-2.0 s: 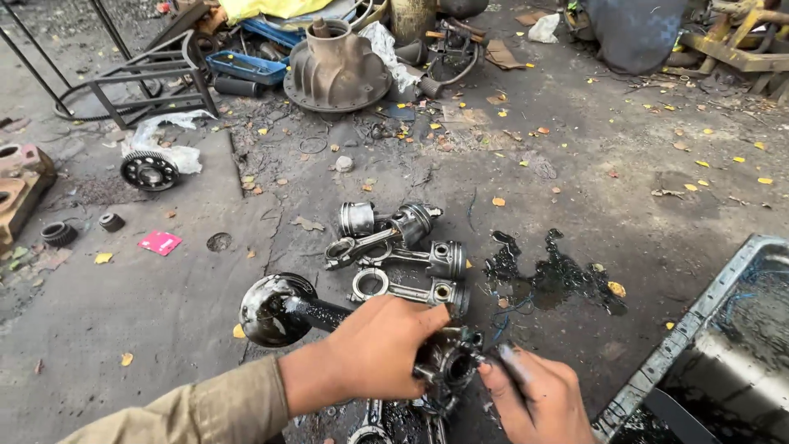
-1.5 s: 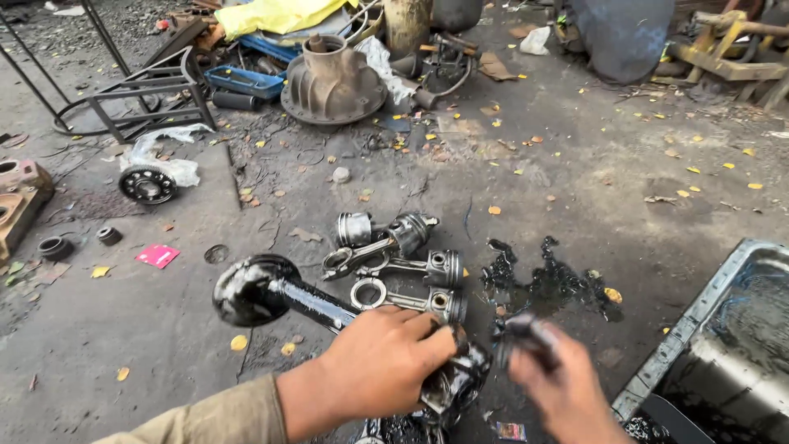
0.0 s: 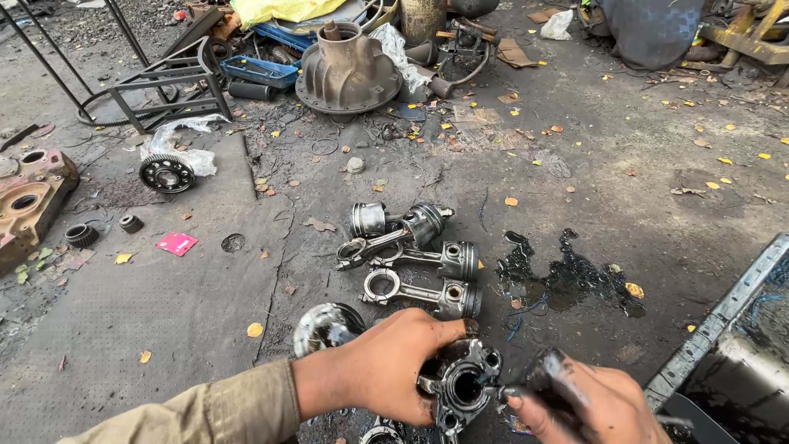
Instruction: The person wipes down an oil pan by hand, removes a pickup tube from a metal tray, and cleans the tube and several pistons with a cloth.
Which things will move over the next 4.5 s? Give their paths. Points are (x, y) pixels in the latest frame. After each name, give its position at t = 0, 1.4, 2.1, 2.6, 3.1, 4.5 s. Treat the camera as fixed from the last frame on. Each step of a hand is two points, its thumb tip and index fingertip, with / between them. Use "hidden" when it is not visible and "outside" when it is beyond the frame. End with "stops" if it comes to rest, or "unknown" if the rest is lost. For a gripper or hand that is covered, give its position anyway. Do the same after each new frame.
oily black oil pickup tube with round strainer: (394, 364) (368, 366) (438, 372) (401, 369) (406, 367) (406, 363)
small dark greasy scraper: (524, 390) (531, 380) (559, 393) (581, 404) (574, 389) (576, 397)
left hand: (448, 407)/(469, 357) (429, 422)/(444, 372) (402, 369)/(436, 352) (451, 423)/(484, 356) (471, 428)/(495, 376) (478, 417)/(489, 374)
right hand: (520, 402)/(525, 384) (521, 397)/(534, 381) (536, 411)/(539, 397) (545, 409)/(564, 378) (548, 402)/(556, 375) (543, 408)/(560, 387)

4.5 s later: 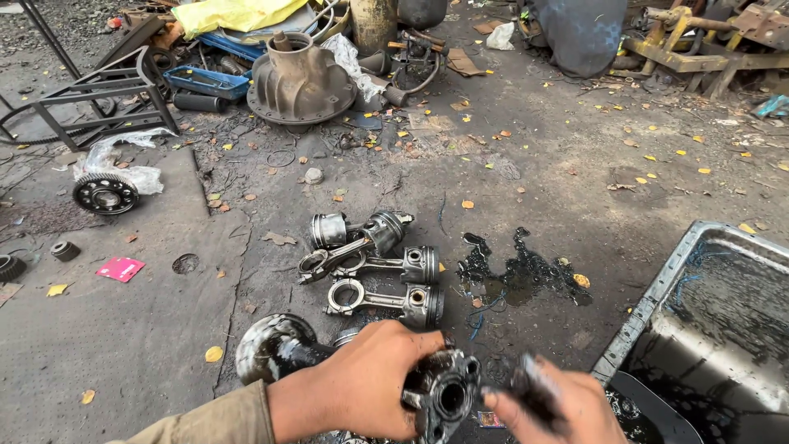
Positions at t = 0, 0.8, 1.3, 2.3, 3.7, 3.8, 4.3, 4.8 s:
oily black oil pickup tube with round strainer: (355, 372) (360, 380) (347, 386) (376, 406) (344, 368) (346, 368) (341, 374) (342, 385)
small dark greasy scraper: (520, 387) (532, 352) (510, 354) (540, 413) (493, 392) (502, 376) (478, 393) (491, 389)
left hand: (426, 417)/(435, 374) (429, 433)/(454, 379) (426, 433)/(456, 390) outside/(464, 396) (430, 398)/(441, 330) (428, 399)/(441, 333) (431, 401)/(433, 346) (421, 405)/(438, 351)
right hand: (491, 401)/(506, 380) (499, 363)/(515, 342) (495, 380)/(501, 354) (535, 424)/(523, 389) (477, 396)/(493, 376) (483, 391)/(498, 366) (471, 402)/(468, 375) (488, 399)/(484, 374)

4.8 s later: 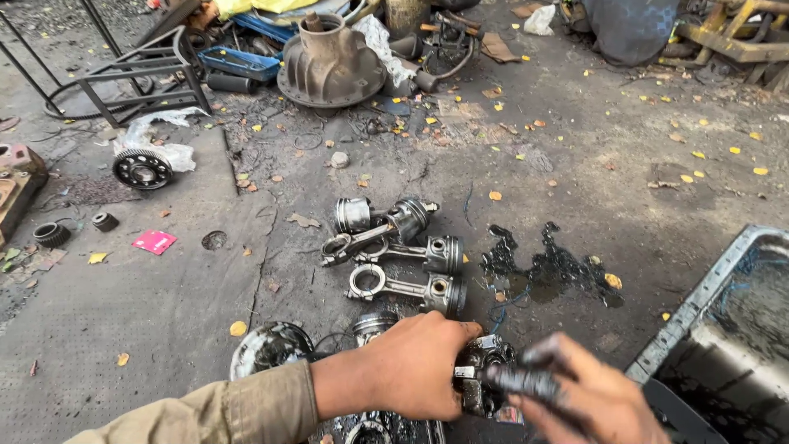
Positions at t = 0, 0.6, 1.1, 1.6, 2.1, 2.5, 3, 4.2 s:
oily black oil pickup tube with round strainer: (372, 370) (353, 358) (357, 364) (375, 359) (372, 353) (385, 345) (389, 335) (405, 330)
small dark greasy scraper: (524, 387) (500, 392) (522, 380) (507, 382) (507, 382) (533, 357) (523, 387) (539, 332)
left hand: (453, 398)/(471, 345) (445, 403)/(452, 373) (446, 377)/(459, 339) (456, 371)/(461, 336) (460, 370)/(462, 341) (464, 360)/(467, 325) (469, 342)/(468, 300) (474, 335)/(472, 297)
right hand: (521, 397)/(517, 372) (510, 419)/(494, 391) (514, 379)/(507, 359) (501, 394)/(485, 372) (515, 399)/(494, 371) (522, 367)/(520, 343) (520, 374)/(522, 356) (520, 329)/(523, 317)

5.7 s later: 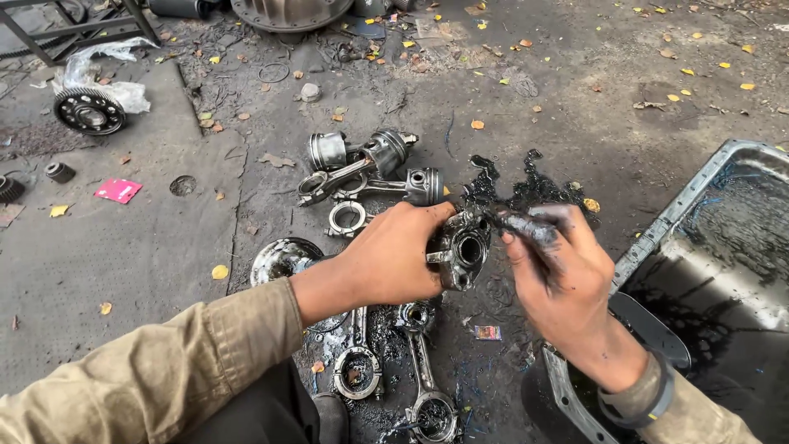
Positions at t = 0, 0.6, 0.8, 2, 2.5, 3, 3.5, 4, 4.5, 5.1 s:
oily black oil pickup tube with round strainer: (375, 260) (370, 259) (365, 259) (425, 245) (364, 260) (378, 268) (392, 243) (400, 252) (415, 240) (422, 240)
small dark greasy scraper: (515, 231) (511, 234) (495, 243) (503, 250) (497, 266) (515, 263) (507, 262) (501, 261) (519, 255) (534, 240)
left hand: (448, 271)/(450, 231) (443, 271)/(444, 234) (443, 271)/(443, 236) (461, 271)/(455, 224) (452, 275)/(451, 239) (462, 287)/(458, 257) (432, 267)/(448, 211) (447, 266)/(462, 236) (477, 258)/(482, 234) (487, 258)/(488, 229)
right hand: (506, 234)/(511, 218) (493, 249)/(497, 237) (486, 254)/(486, 234) (489, 261)/(501, 232) (497, 262)/(495, 237) (513, 261)/(520, 237) (502, 260)/(506, 244) (505, 274)/(501, 264) (515, 258)/(510, 240) (535, 250)/(535, 233)

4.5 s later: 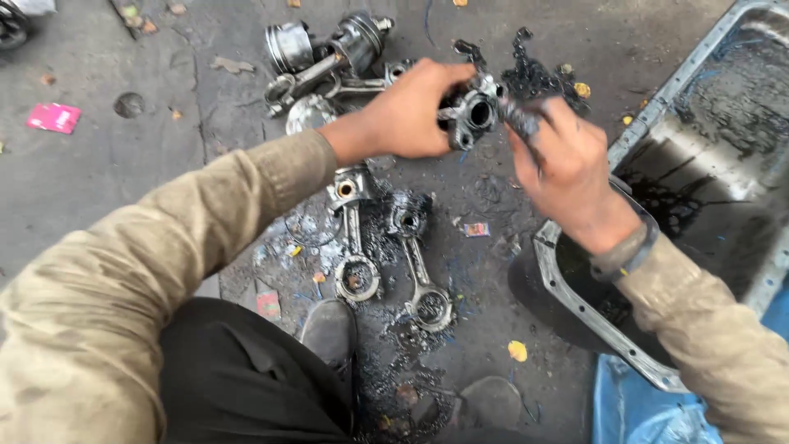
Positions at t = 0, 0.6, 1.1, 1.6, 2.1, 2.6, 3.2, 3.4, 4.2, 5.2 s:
oily black oil pickup tube with round strainer: (394, 116) (403, 114) (402, 114) (395, 123) (397, 127) (388, 125) (373, 116) (382, 131) (400, 127) (399, 143)
small dark greasy scraper: (515, 122) (535, 101) (534, 111) (541, 120) (541, 125) (519, 147) (516, 147) (531, 144) (542, 128) (535, 152)
left hand: (467, 132)/(473, 103) (479, 130)/(480, 95) (480, 125)/(483, 91) (469, 142)/(473, 109) (471, 152)/(473, 121) (471, 142)/(474, 108) (458, 151)/(470, 116) (461, 152)/(472, 115) (479, 152)/(482, 116) (476, 169)/(489, 129)
right hand: (511, 127)/(507, 103) (535, 113)/(537, 91) (529, 123)/(527, 93) (538, 126)/(539, 112) (529, 134)/(531, 120) (511, 149)/(512, 138) (506, 163)/(526, 158) (524, 153)/(540, 140) (536, 131)/(544, 133) (534, 153)/(541, 157)

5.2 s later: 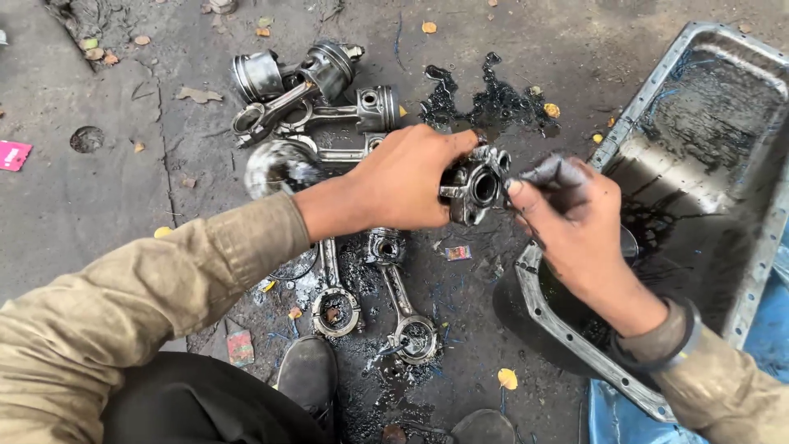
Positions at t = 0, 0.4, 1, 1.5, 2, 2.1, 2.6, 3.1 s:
oily black oil pickup tube with round strainer: (376, 178) (381, 184) (383, 197) (376, 198) (358, 182) (343, 178) (349, 187) (385, 176)
small dark greasy scraper: (517, 184) (522, 178) (517, 190) (523, 207) (521, 192) (518, 203) (523, 197) (522, 189)
left hand: (458, 203)/(469, 161) (458, 211)/(469, 172) (450, 237)/(471, 200) (445, 241)/(462, 208) (441, 225)/(460, 181) (437, 214)/(454, 173) (442, 199)/(446, 157) (462, 197)/(463, 148)
right hand: (515, 185)/(522, 188) (521, 181)/(530, 186) (522, 193)/(530, 195) (527, 211)/(538, 209) (526, 196)/(534, 196) (525, 205)/(534, 199) (523, 208)/(531, 194) (530, 201)/(533, 188)

